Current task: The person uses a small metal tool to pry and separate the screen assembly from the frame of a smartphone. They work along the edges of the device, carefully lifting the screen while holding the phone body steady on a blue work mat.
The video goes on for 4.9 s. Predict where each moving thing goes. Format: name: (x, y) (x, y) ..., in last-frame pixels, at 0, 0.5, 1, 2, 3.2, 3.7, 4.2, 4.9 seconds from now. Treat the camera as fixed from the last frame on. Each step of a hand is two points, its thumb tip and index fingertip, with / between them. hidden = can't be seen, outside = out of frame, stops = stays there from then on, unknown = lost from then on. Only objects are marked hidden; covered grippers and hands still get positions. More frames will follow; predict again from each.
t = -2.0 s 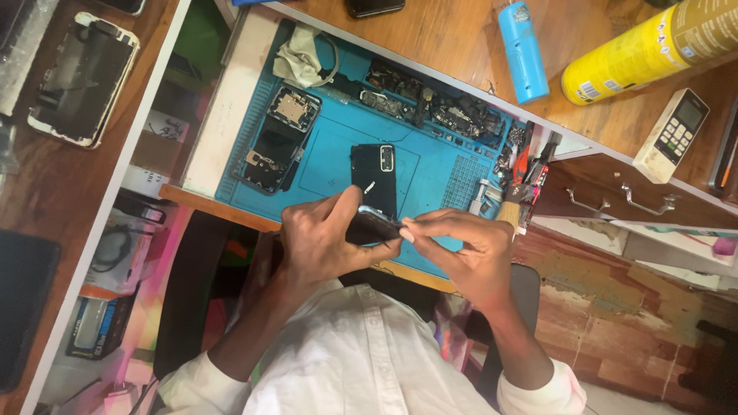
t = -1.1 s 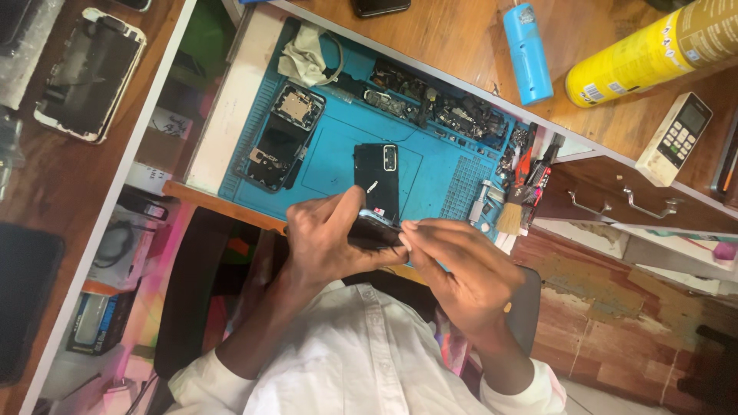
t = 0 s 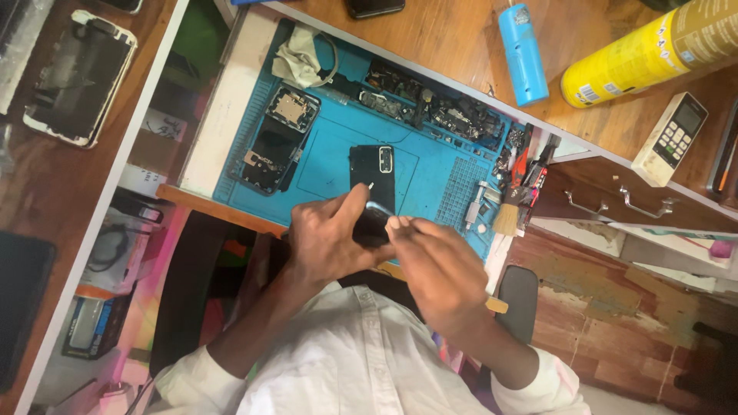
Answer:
cracked smartphone with light blue frame: (368, 226) (377, 239) (360, 235) (363, 239) (369, 242) (371, 242) (373, 239) (377, 246)
small metal pry blade: (396, 224) (398, 228) (408, 239) (400, 234) (387, 238) (389, 236) (385, 223) hidden
left hand: (405, 239)/(364, 195) (417, 251)/(369, 221) (409, 244)/(352, 218) (404, 246)/(353, 228) (414, 261)/(364, 213) (413, 256)/(361, 219) (402, 254)/(362, 224) (415, 252)/(367, 227)
right hand: (400, 240)/(400, 226) (414, 238)/(413, 222) (424, 241)/(429, 227) (415, 236)/(412, 222) (392, 246)/(404, 232) (393, 245)/(404, 236) (396, 236)/(399, 223) (398, 252)/(406, 241)

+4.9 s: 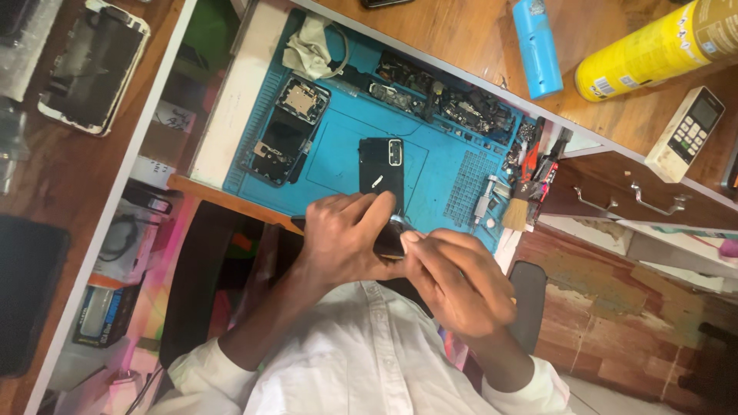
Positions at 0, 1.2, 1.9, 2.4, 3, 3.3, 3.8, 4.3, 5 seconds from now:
cracked smartphone with light blue frame: (386, 239) (387, 246) (348, 192) (317, 174) (306, 172) (295, 176) (301, 188) (315, 197) (322, 197)
small metal pry blade: hidden (462, 236) (434, 222) (415, 212) (396, 230) (388, 220) (383, 217) (389, 224) (384, 227)
left hand: (424, 245)/(376, 220) (416, 277)/(413, 194) (349, 180)/(368, 176) (344, 154)/(315, 127) (346, 162)/(283, 126) (349, 172)/(255, 131) (368, 194)/(311, 171) (358, 190)/(302, 160) (359, 207)/(292, 146)
right hand: (408, 244)/(416, 234) (404, 270)/(450, 244) (388, 244)/(434, 241) (432, 210)/(401, 199) (401, 240)/(407, 219) (392, 229)/(399, 213) (397, 230)/(396, 218) (399, 235)/(403, 220) (394, 231)/(399, 221)

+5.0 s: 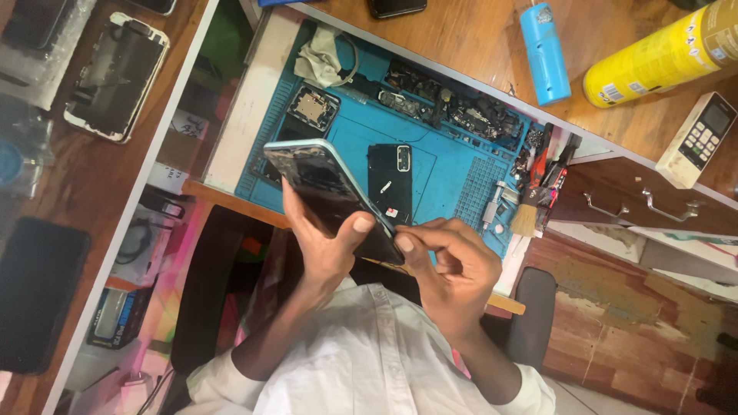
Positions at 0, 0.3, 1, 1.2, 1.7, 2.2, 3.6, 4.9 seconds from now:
cracked smartphone with light blue frame: (331, 202) (331, 198) (328, 199) (329, 199) (332, 208) (341, 221) (345, 210) (359, 226)
small metal pry blade: (392, 232) (402, 232) (400, 221) (401, 222) (406, 232) (401, 219) (390, 221) (391, 205)
left hand: (368, 212)/(303, 152) (371, 194)/(324, 159) (361, 195)/(314, 164) (365, 197)/(324, 171) (370, 204)/(324, 179) (391, 215)/(331, 186) (367, 203)/(340, 172) (359, 199)/(346, 169)
right hand: (402, 236)/(407, 226) (407, 238)/(420, 231) (408, 227)/(417, 216) (406, 230)/(419, 220) (409, 236)/(422, 229) (406, 226)/(416, 228) (398, 234)/(401, 222) (402, 218)/(408, 191)

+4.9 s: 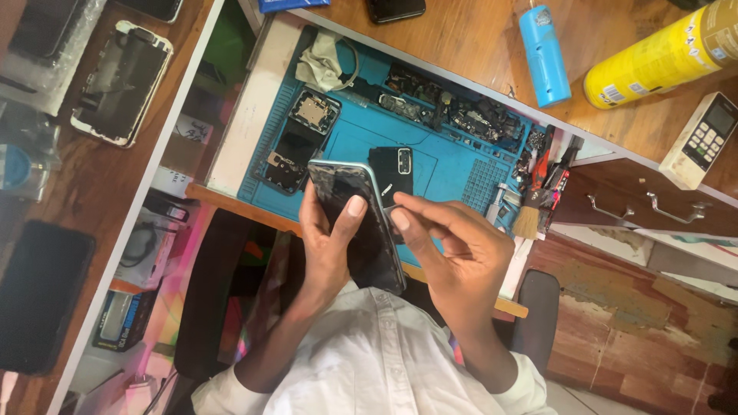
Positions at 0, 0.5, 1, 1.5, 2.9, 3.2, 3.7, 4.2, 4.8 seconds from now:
cracked smartphone with light blue frame: (360, 228) (360, 229) (353, 224) (358, 230) (361, 233) (360, 231) (370, 227) (361, 218) (381, 205)
small metal pry blade: (391, 207) (392, 206) (397, 214) (395, 212) (405, 214) (402, 202) (417, 203) hidden hidden
left hand: (360, 201)/(347, 172) (367, 201)/(353, 172) (381, 219)/(311, 179) (373, 222)/(351, 184) (389, 227)/(348, 201) (390, 230)/(339, 190) (405, 243)/(343, 164) (378, 206)/(326, 145) (420, 233)/(342, 134)
right hand: (402, 220)/(408, 194) (402, 217)/(410, 195) (399, 223)/(408, 214) (407, 220)/(410, 206) (406, 219)/(416, 215) (410, 208)/(413, 196) (431, 201)/(428, 182) (406, 274)/(394, 256) (421, 268)/(416, 257)

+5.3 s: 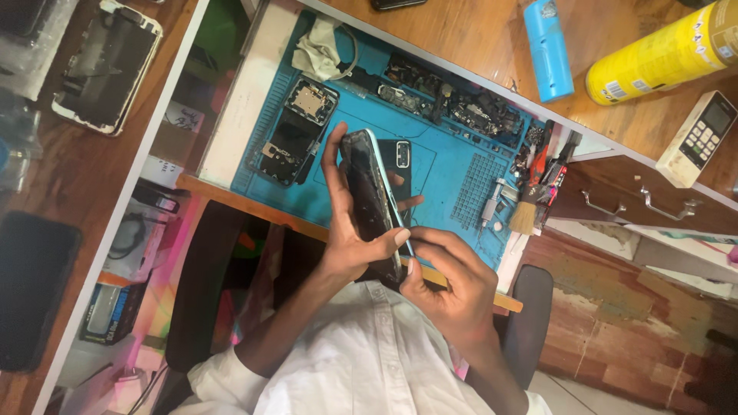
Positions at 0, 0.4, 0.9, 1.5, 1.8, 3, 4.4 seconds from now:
cracked smartphone with light blue frame: (374, 203) (373, 205) (355, 203) (354, 196) (353, 201) (374, 219) (376, 218)
small metal pry blade: hidden hidden hidden hidden (417, 221) (422, 195) (408, 196)
left hand: (406, 232)/(335, 129) (401, 235)/(341, 130) (363, 223)/(333, 135) (367, 208)/(322, 132) (380, 229)/(315, 125) (395, 258)/(368, 174) (374, 265)/(388, 187)
right hand: (408, 260)/(415, 240) (405, 260)/(413, 242) (378, 270)/(389, 232) (380, 258)/(380, 231) (425, 236)/(423, 221) (429, 205)/(440, 184) (422, 221)/(417, 202)

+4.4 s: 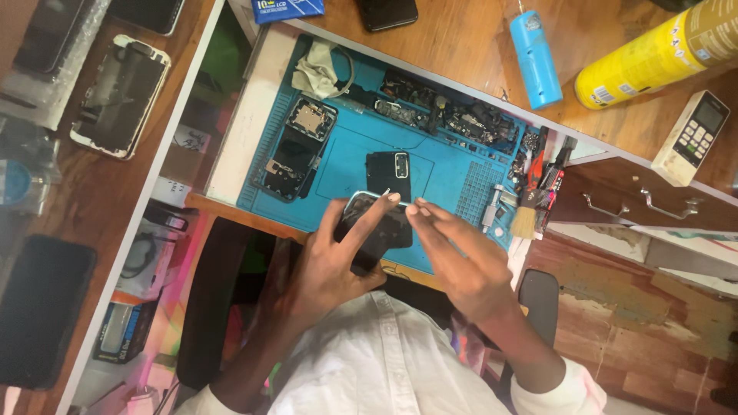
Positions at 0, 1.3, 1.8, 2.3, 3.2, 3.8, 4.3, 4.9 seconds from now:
cracked smartphone with light blue frame: (378, 228) (388, 219) (392, 220) (388, 221) (375, 218) (386, 220) (389, 226) (361, 229)
small metal pry blade: (407, 205) (416, 192) (421, 201) (418, 185) (425, 197) (414, 199) (399, 196) (447, 199)
left hand: (378, 275)/(388, 198) (390, 263)/(401, 177) (382, 266)/(407, 189) (392, 266)/(395, 169) (403, 250)/(337, 142) (385, 255)/(378, 170) (371, 266)/(379, 179) (365, 261)/(356, 142)
right hand: (422, 229)/(416, 211) (432, 209)/(430, 190) (435, 204)/(428, 190) (433, 188)/(425, 176) (431, 205)/(444, 187) (417, 208)/(426, 197) (411, 205)/(409, 193) (454, 193)/(449, 189)

